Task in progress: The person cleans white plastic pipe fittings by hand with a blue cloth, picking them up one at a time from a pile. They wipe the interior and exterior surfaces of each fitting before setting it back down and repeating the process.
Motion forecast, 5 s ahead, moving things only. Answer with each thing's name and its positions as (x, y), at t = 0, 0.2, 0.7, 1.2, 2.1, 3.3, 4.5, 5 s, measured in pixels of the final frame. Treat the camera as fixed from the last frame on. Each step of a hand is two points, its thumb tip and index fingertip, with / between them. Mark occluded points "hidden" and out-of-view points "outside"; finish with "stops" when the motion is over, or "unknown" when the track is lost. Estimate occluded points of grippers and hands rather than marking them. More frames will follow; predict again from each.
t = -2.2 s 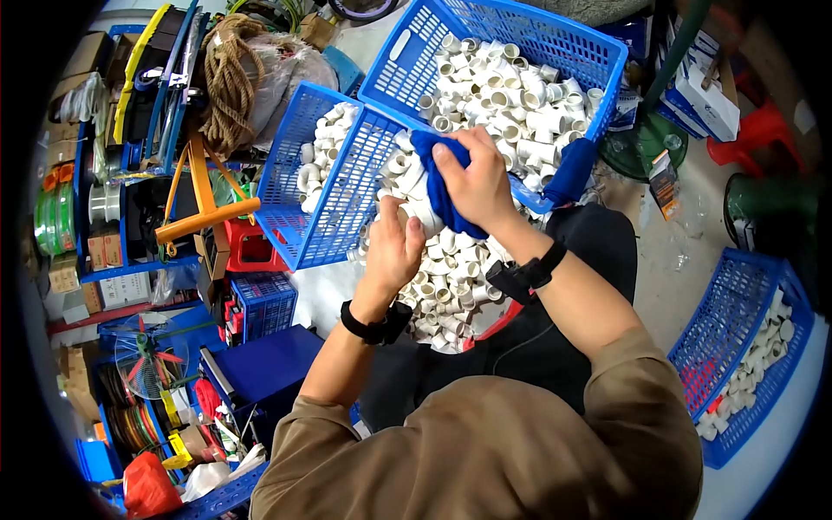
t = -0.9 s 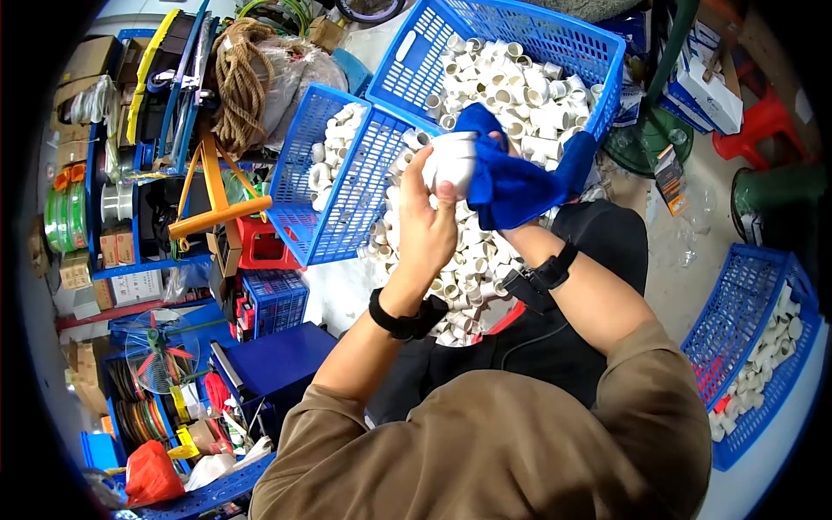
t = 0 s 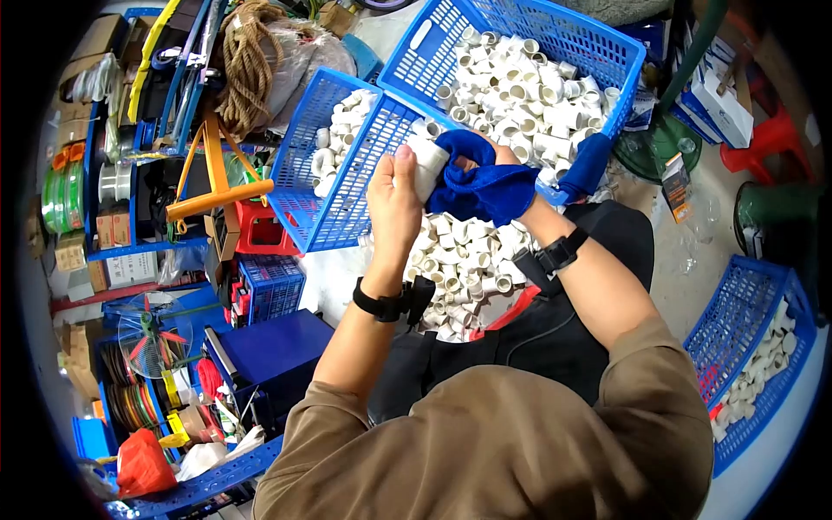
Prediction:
blue cloth: (481, 185) (463, 181) (461, 193) (359, 244) (331, 290) (301, 256) (289, 268) (307, 265)
white pipe trap fitting with side port: (426, 166) (429, 169) (429, 202) (336, 235) (320, 264) hidden hidden (305, 281)
left hand: (405, 147)/(418, 162) (415, 148)/(423, 169) (406, 178)/(427, 175) (302, 242)/(331, 211) (296, 250)/(314, 237) (297, 253)/(298, 258) (293, 272)/(285, 263) (302, 264)/(306, 259)
right hand: (446, 161)/(445, 142) (430, 191)/(461, 124) (420, 165)/(442, 155) (346, 254)/(357, 207) (318, 277)/(322, 255) (328, 230)/(333, 229) (312, 264)/(311, 249) (308, 289)/(297, 267)

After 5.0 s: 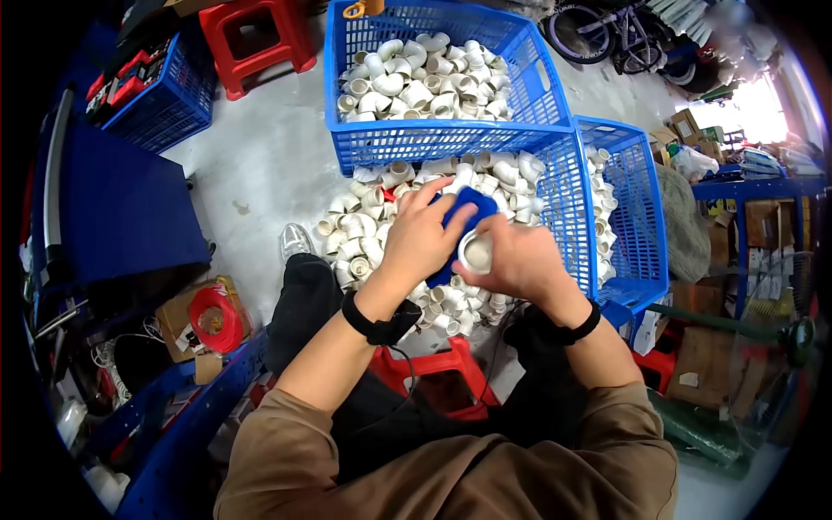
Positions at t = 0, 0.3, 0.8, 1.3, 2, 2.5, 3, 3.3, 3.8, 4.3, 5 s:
blue cloth: (465, 218) (471, 226) (459, 238) (504, 230) (494, 244) (483, 281) (496, 278) (485, 300) (488, 286) (548, 292) (541, 333)
white pipe trap fitting with side port: (477, 252) (496, 247) (500, 231) (516, 226) (535, 220) (527, 251) (534, 270) (516, 248) (500, 217) (516, 231) (508, 343)
left hand: (465, 211)/(456, 201) (481, 221)/(482, 199) (444, 187)/(487, 188) (487, 273)/(519, 256) (496, 240)/(481, 198) (488, 243)/(499, 229) (518, 290)/(509, 206) (476, 253)/(508, 235) (476, 216)/(472, 211) (504, 255)/(490, 238) (513, 308)/(506, 294)
right hand: (460, 263)/(488, 223) (473, 247)/(504, 205) (530, 258)/(550, 223) (535, 222)/(510, 230) (541, 250)/(537, 246) (514, 289)/(541, 265) (551, 276)/(512, 291) (517, 295)/(536, 272) (475, 287)/(494, 259) (561, 292)/(586, 269) (540, 325)/(567, 309)

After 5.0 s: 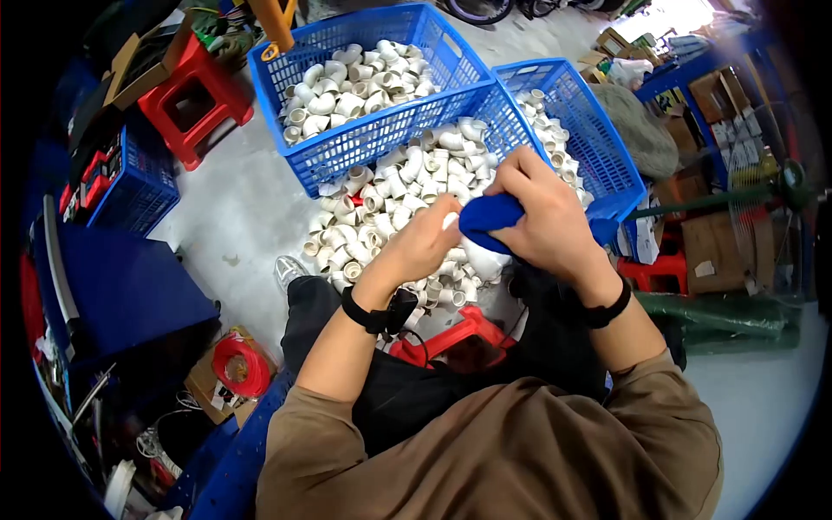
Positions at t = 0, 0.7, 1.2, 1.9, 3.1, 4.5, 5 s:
blue cloth: (489, 221) (483, 243) (560, 205) (584, 210) (458, 213) (324, 194) (341, 181)
white pipe trap fitting with side port: (478, 255) (474, 179) (553, 187) (603, 195) hidden hidden hidden
white curved pipe fitting: hidden hidden hidden hidden hidden (406, 250) (389, 208)
left hand: (467, 220)/(460, 215) (466, 200)/(450, 187) (473, 213)/(460, 194) (471, 216)/(461, 197) (413, 168)/(453, 173) (323, 190)/(324, 181) (370, 195)/(365, 197)
right hand: (486, 215)/(500, 191) (481, 207)/(502, 168) (575, 189)/(575, 194) (603, 200)/(604, 212) (494, 182)/(500, 168) (399, 257)/(413, 241) (399, 204)/(401, 203)

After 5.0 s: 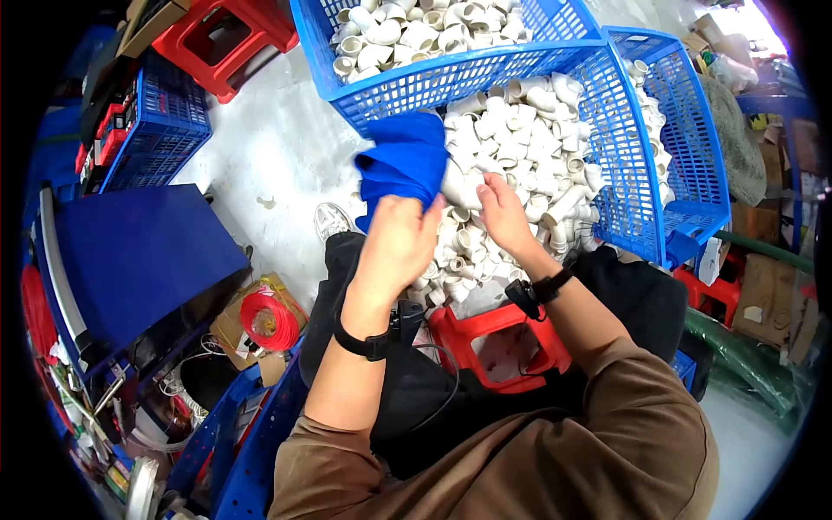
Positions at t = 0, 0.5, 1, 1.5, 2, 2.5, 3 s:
blue cloth: (404, 162) (451, 155) (467, 180) (448, 169) (495, 182) (523, 265) (461, 171)
white curved pipe fitting: (463, 186) (517, 204) (523, 199) (501, 169) (558, 223) (571, 214) (561, 185)
left hand: (447, 193)/(437, 189) (486, 203)/(491, 182) (468, 157)/(502, 149) (463, 160)/(498, 151) (533, 237)/(528, 188) (492, 178)/(553, 171) (536, 232)/(528, 198)
right hand: (478, 185)/(479, 181) (493, 218)/(529, 178) (514, 212)/(538, 176) (496, 225)/(534, 172) (545, 237)/(560, 190) (589, 234)/(601, 162) (566, 226)/(562, 180)

